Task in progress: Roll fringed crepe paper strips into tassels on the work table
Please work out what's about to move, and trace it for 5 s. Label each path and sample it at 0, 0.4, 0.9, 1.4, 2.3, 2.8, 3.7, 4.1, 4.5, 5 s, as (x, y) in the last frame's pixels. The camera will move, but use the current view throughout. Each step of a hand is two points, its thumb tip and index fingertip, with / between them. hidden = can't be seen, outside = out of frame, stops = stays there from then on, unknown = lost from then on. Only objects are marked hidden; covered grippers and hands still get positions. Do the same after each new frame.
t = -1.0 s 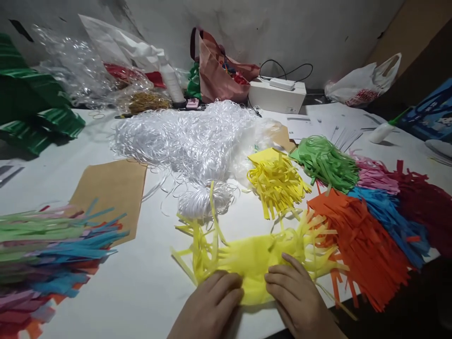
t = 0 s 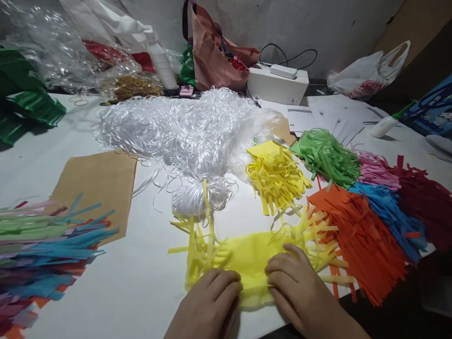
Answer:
yellow fringed crepe paper strip: (252, 263) (249, 258) (252, 257) (255, 263) (249, 258) (253, 252) (248, 253) (244, 253) (246, 259) (251, 268)
left hand: (232, 295)/(245, 297) (221, 280)/(224, 297) (254, 296)/(253, 295) unknown
right hand: (276, 280)/(269, 289) (270, 259)/(268, 271) (265, 242)/(266, 256) (277, 271)/(266, 273) (273, 251)/(264, 247) (264, 273)/(255, 271) (269, 243)/(270, 252) (261, 260)/(250, 262) (254, 266)/(252, 271) (280, 267)/(269, 270)

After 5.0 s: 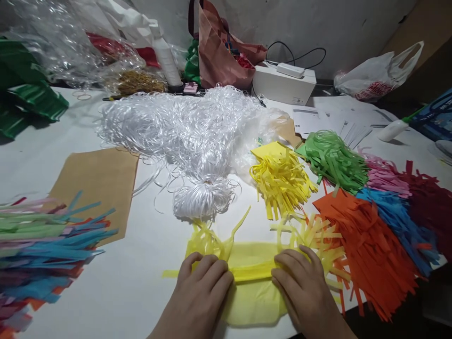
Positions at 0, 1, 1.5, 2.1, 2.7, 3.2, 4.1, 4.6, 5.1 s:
yellow fringed crepe paper strip: (252, 273) (245, 269) (253, 268) (250, 264) (303, 232) (326, 223) (352, 207) outside hidden
left hand: (226, 279)/(232, 288) (235, 272)/(239, 283) (230, 267)/(233, 281) (241, 259)/(238, 277) (243, 279)/(256, 266) (242, 252)/(256, 247) (252, 213)/(244, 225) (335, 300)/(333, 287) unknown
right hand: (284, 276)/(273, 279) (254, 273)/(253, 286) (274, 258)/(271, 266) (261, 266)/(258, 275) (375, 204)/(366, 205) outside/(422, 207) outside unknown

